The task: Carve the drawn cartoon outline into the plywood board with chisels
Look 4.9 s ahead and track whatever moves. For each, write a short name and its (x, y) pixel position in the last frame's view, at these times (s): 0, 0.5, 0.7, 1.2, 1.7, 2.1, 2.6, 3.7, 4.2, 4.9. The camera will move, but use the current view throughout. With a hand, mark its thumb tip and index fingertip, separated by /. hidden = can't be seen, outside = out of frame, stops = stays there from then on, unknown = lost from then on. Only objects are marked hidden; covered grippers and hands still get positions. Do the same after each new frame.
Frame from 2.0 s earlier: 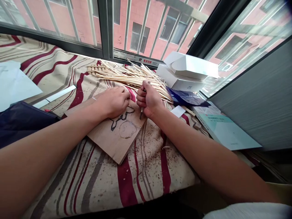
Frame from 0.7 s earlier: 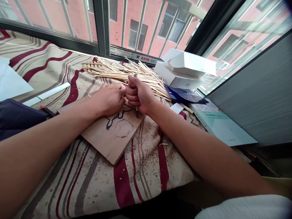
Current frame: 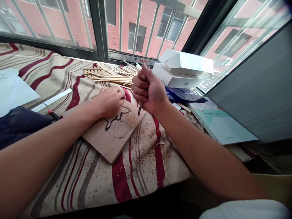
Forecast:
wooden-handled chisel: (142, 95) (140, 99) (138, 100) (138, 100) (138, 100) (139, 100) (133, 98) (136, 101) (138, 98) (138, 97)
left hand: (121, 99)/(123, 101) (121, 101)/(124, 101) (121, 101)/(124, 103) (121, 101)/(123, 102) (121, 101)/(122, 103) (121, 101)/(124, 101) (121, 101)/(122, 102) (122, 100)/(123, 101) (111, 96)/(113, 95) (110, 96)/(110, 98)
right hand: (139, 57)/(143, 81) (137, 61)/(143, 84) (133, 63)/(140, 85) (133, 66)/(141, 87) (134, 66)/(140, 86) (137, 64)/(141, 85) (121, 65)/(133, 88) (128, 70)/(136, 89) (132, 69)/(139, 87) (123, 73)/(138, 90)

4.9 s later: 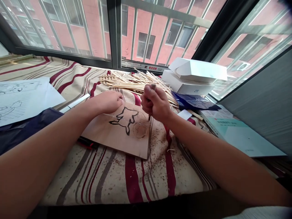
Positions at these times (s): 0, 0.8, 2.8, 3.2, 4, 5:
plywood board with cartoon outline: (116, 125) (121, 131) (124, 133) (123, 133) (122, 132) (126, 124)
wooden-handled chisel: (151, 104) (153, 103) (148, 106) (155, 103) (151, 104) (156, 96)
left hand: (122, 101)/(122, 103) (134, 109)/(126, 111) (136, 110)/(137, 113) unknown
right hand: (139, 83)/(151, 97) (145, 81)/(153, 92) (139, 81)/(146, 97) (151, 72)/(155, 94) (143, 75)/(150, 94) (152, 64)/(156, 84)

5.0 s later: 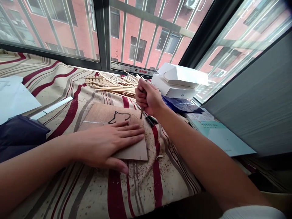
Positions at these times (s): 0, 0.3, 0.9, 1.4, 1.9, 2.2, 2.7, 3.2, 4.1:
wooden-handled chisel: (143, 101) (149, 100) hidden hidden hidden hidden hidden hidden hidden
white and green sanding block: hidden hidden (168, 121) (122, 151) (118, 129) (110, 120) (111, 116) (109, 109) (141, 102)
left hand: (130, 167)/(143, 132) (130, 131)/(131, 113) (114, 110)/(120, 107) (109, 106)/(114, 103) (109, 107)/(114, 99) (104, 105)/(112, 95) (99, 102)/(106, 91) (92, 86)/(96, 80) (111, 93)/(127, 94)
right hand: (138, 69)/(143, 89) (147, 69)/(150, 88) (172, 125)/(159, 118) (133, 147)/(123, 133) (124, 124)/(119, 119) (115, 120)/(111, 112) (116, 113)/(111, 107) (106, 112)/(102, 108) (134, 107)/(133, 103)

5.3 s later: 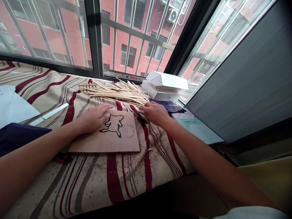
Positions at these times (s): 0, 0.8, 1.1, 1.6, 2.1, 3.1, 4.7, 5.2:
plywood board with cartoon outline: (107, 130) (105, 135) (104, 137) (103, 138) (108, 136) stops
wooden-handled chisel: hidden (145, 102) (140, 105) (137, 106) (133, 107) (132, 108) hidden (131, 111)
white and green sanding block: (143, 111) (154, 116) stops
left hand: (109, 115)/(112, 108) (113, 121)/(115, 116) (115, 123)/(116, 118) (119, 128)/(119, 120) (111, 168)/(127, 125) (111, 165)/(126, 126) (113, 165)/(127, 125) (115, 164)/(127, 125)
right hand: (139, 115)/(136, 112) (137, 70)/(129, 88) (130, 84)/(125, 93) (128, 93)/(125, 94) (124, 97)/(121, 97) (124, 96)/(128, 97) unknown

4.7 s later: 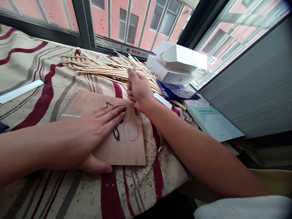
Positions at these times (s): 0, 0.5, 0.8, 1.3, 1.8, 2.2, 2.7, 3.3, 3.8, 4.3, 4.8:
wooden-handled chisel: hidden (134, 94) (135, 95) (127, 95) (143, 87) (133, 92) (127, 95) (126, 97) (133, 95) (142, 88) (139, 92)
left hand: (109, 166)/(127, 113) (111, 164)/(127, 113) (110, 165)/(126, 113) (106, 164)/(125, 113) (106, 161)/(125, 114) (105, 163)/(125, 114) (110, 164)/(127, 113) (106, 164)/(125, 114) (105, 162)/(125, 114) (107, 161)/(126, 114) (107, 165)/(127, 115)

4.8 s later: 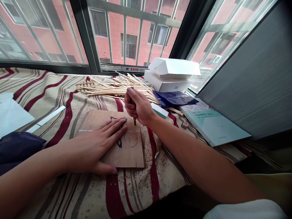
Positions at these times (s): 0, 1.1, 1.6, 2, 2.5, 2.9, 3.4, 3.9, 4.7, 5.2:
plywood board with cartoon outline: (110, 137) (110, 137) (105, 137) (101, 135) (104, 134) (101, 134) (102, 131) (103, 131) (102, 132) (100, 133)
wooden-handled chisel: (133, 108) (137, 104) (130, 106) (123, 102) (127, 103) (132, 104) (128, 104) (129, 103) (127, 103) (125, 101)
left hand: (114, 170)/(127, 126) (145, 107)/(139, 101) (138, 108)/(132, 103) (132, 98)/(129, 96) (140, 90)/(130, 97) (147, 88)/(134, 101) (145, 86)/(132, 98) (142, 84)/(132, 96) (138, 84)/(130, 96) (133, 84)/(129, 96)
right hand: (124, 84)/(130, 100) (140, 92)/(139, 91) (132, 166)/(129, 140) (129, 158)/(128, 138) (124, 157)/(137, 149) (123, 164)/(130, 162) (126, 159)/(138, 150) stops

